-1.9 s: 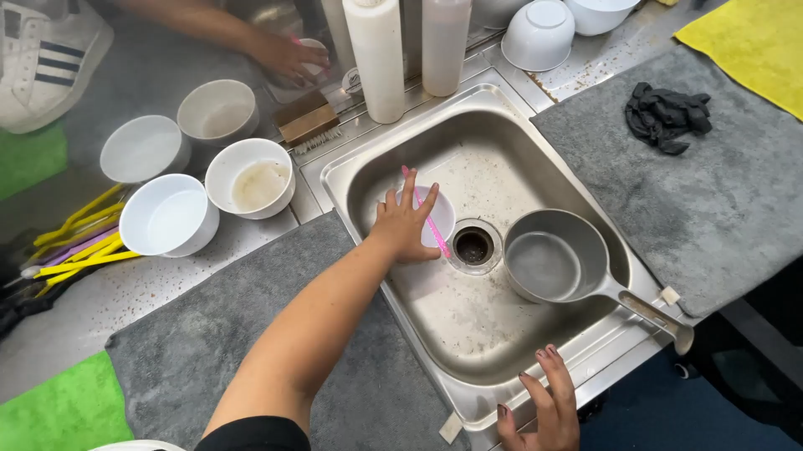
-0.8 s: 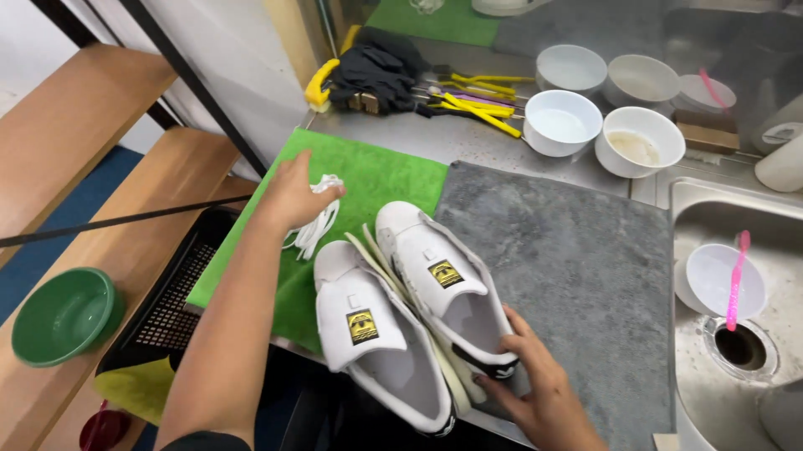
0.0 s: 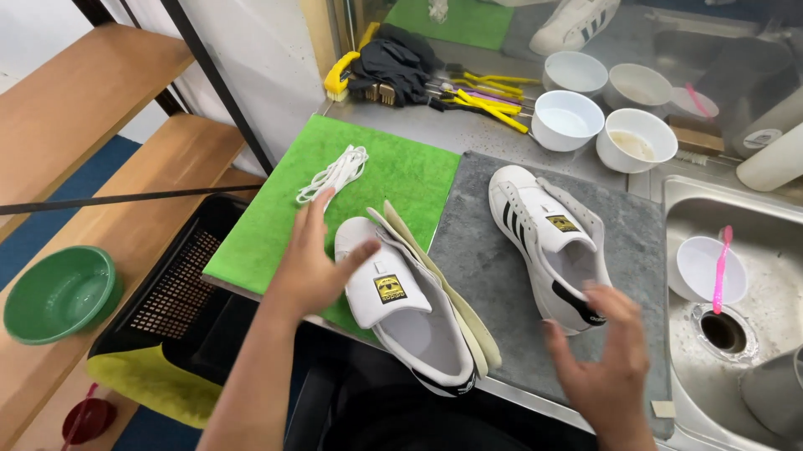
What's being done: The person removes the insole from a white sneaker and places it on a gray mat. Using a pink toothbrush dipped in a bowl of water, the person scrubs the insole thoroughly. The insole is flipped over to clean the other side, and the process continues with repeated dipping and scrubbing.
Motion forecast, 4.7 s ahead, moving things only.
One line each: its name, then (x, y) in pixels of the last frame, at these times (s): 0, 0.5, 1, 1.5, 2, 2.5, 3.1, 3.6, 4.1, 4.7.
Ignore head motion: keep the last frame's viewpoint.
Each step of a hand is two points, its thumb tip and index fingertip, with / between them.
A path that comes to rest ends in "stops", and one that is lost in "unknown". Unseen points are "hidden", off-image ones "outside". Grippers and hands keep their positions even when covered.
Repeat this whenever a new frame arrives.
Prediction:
white sneaker with black stripes: (550, 247) (550, 247) (550, 247) (550, 247) (550, 247) (550, 247) (550, 247) (552, 234) (443, 160) (439, 174)
white sneaker with black stripes: (404, 307) (401, 292) (380, 223) stops
white insole with small sticker: (449, 291) (446, 260) (447, 168) (496, 287) (518, 369) (599, 349) (657, 340) (701, 369) (558, 293) (558, 293)
white insole: (439, 301) (430, 250) (438, 217) (459, 250) stops
left hand: (378, 244)/(331, 189) (382, 337)/(356, 263) (362, 231)/(351, 173) (503, 310)/(500, 283) (522, 376)/(545, 418) (507, 415)/(524, 385) (516, 407)/(530, 345) (592, 320)/(591, 271) (469, 227)/(463, 194) (535, 345)/(532, 296)
right hand: (551, 323)/(585, 295) (469, 328)/(464, 335) (492, 236)/(494, 239) (537, 363)/(532, 372) (553, 327)/(561, 304) (638, 327)/(689, 292) (707, 327)/(737, 308) (759, 373)/(787, 363) (738, 282)/(753, 280) (718, 288)/(730, 284)

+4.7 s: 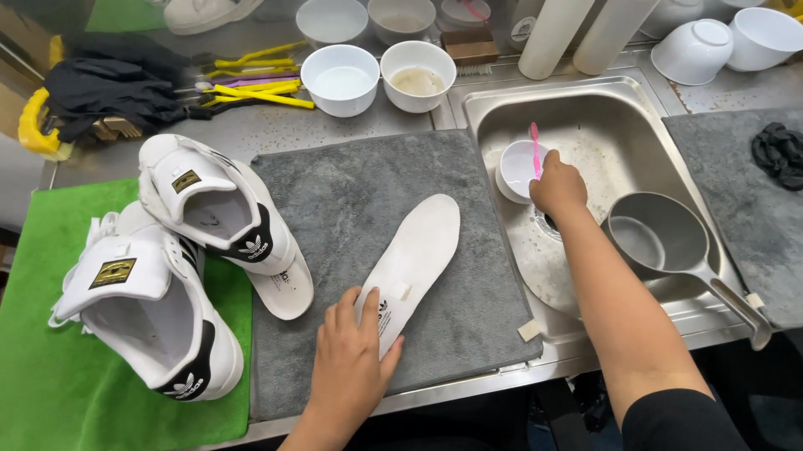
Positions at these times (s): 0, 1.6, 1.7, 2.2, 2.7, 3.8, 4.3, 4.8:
pink toothbrush: (536, 150) hidden hidden hidden (603, 159) (627, 166) (624, 165) (562, 175)
left hand: (399, 337)/(374, 292) (340, 422)/(327, 364) (344, 425)/(326, 362) (302, 377)/(302, 366) (396, 361)/(395, 361) (465, 271)/(463, 279) (532, 240)/(539, 195) (392, 347)/(367, 276)

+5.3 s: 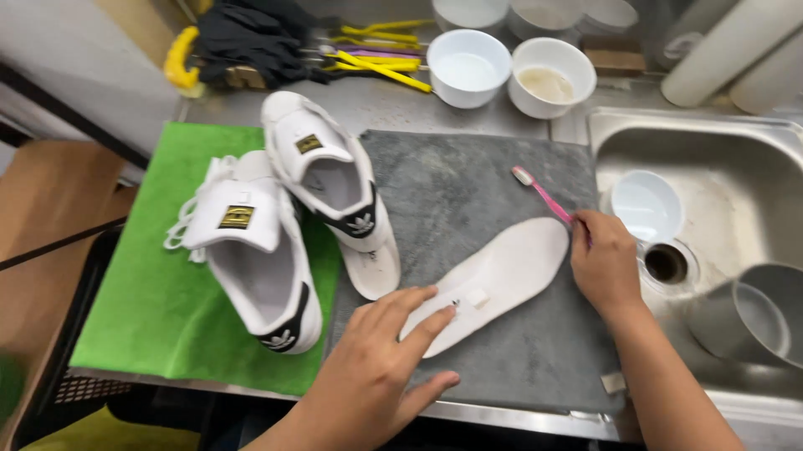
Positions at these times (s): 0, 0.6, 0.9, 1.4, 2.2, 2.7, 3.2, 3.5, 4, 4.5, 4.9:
pink toothbrush: (547, 198) (673, 200) (656, 216) (672, 207) (642, 216) (656, 219) (636, 215) (633, 210) (665, 237) (666, 239) (634, 218)
left hand: (454, 374)/(448, 311) (445, 353)/(436, 297) (441, 344)/(433, 298) (446, 343)/(438, 302) (468, 329)/(470, 285) (463, 332)/(463, 290) stops
right hand: (580, 227)/(576, 219) (700, 227)/(696, 220) (684, 239)/(681, 237) (693, 241)/(686, 236) (686, 252)/(671, 250) (702, 236)/(687, 235) (690, 234)/(673, 234) (688, 234)/(672, 234) (686, 277)/(684, 251) (679, 273)/(685, 251) (678, 255)/(659, 250)

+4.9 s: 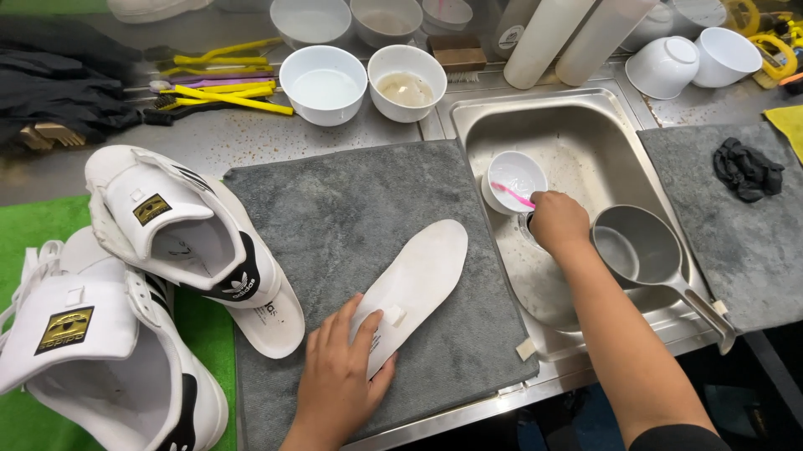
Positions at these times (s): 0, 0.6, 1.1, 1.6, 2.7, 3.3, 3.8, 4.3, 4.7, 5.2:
pink toothbrush: (514, 195) (521, 185) (521, 201) (540, 211) (550, 198) (512, 267) (495, 263) (451, 287) (463, 261) (524, 141)
right hand: (554, 220)/(540, 219) (559, 206)/(546, 205) (562, 215)/(546, 215) (560, 244)/(551, 232) (558, 231)/(557, 212) (534, 283)/(529, 276) (515, 281)/(515, 287) (481, 293)/(483, 296) (489, 270)/(483, 268) (487, 179)/(537, 172)

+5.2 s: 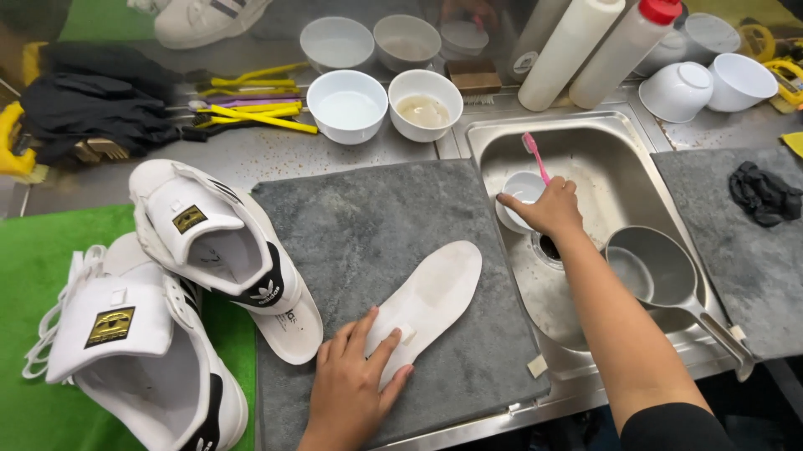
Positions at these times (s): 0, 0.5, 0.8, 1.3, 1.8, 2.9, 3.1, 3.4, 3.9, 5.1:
pink toothbrush: (537, 159) (538, 155) (528, 133) (442, 136) (488, 173) (502, 199) (513, 190) (487, 280) (455, 272) (432, 303)
small white bowl: (522, 202) (526, 194) (523, 174) (447, 178) (460, 179) stops
left hand: (408, 367)/(398, 333) (410, 366)/(398, 332) (411, 367)/(399, 333) (413, 373)/(398, 333) (409, 374)/(396, 333) (395, 395)/(383, 362) stops
right hand: (500, 195)/(550, 188) (503, 200)/(551, 187) (498, 195)/(542, 176) (427, 203)/(468, 168) (511, 186)/(524, 195) (536, 223)/(525, 207) (538, 225)/(528, 212) (502, 297)/(501, 295) (478, 307)/(473, 304) (468, 314)/(468, 315)

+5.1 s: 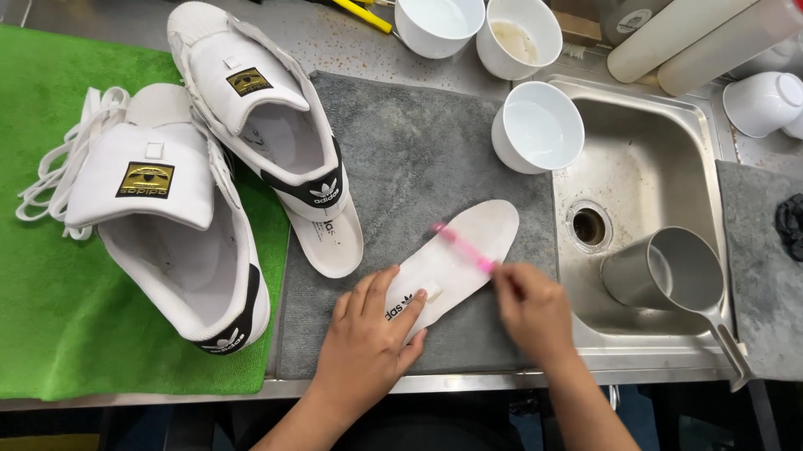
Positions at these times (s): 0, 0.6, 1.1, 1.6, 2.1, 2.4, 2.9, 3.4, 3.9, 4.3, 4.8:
pink toothbrush: (469, 251) (498, 229) (576, 167) (548, 141) (573, 173) (580, 210) (525, 243) (532, 229) (521, 234) (538, 211) (555, 139)
left hand: (422, 327)/(421, 292) (420, 328)/(421, 293) (420, 328)/(419, 294) (420, 329)/(419, 293) (420, 328)/(419, 293) (410, 331)/(412, 304) (404, 330)/(409, 304) stops
right hand: (505, 270)/(504, 270) (523, 262)/(521, 262) (593, 198)/(590, 202) (577, 160)/(578, 177) (599, 207)/(595, 184) (592, 240)/(586, 235) (544, 276)/(546, 280) (548, 256)/(551, 263) (545, 253)/(550, 259) (566, 233)/(570, 233) (586, 156)/(597, 170)

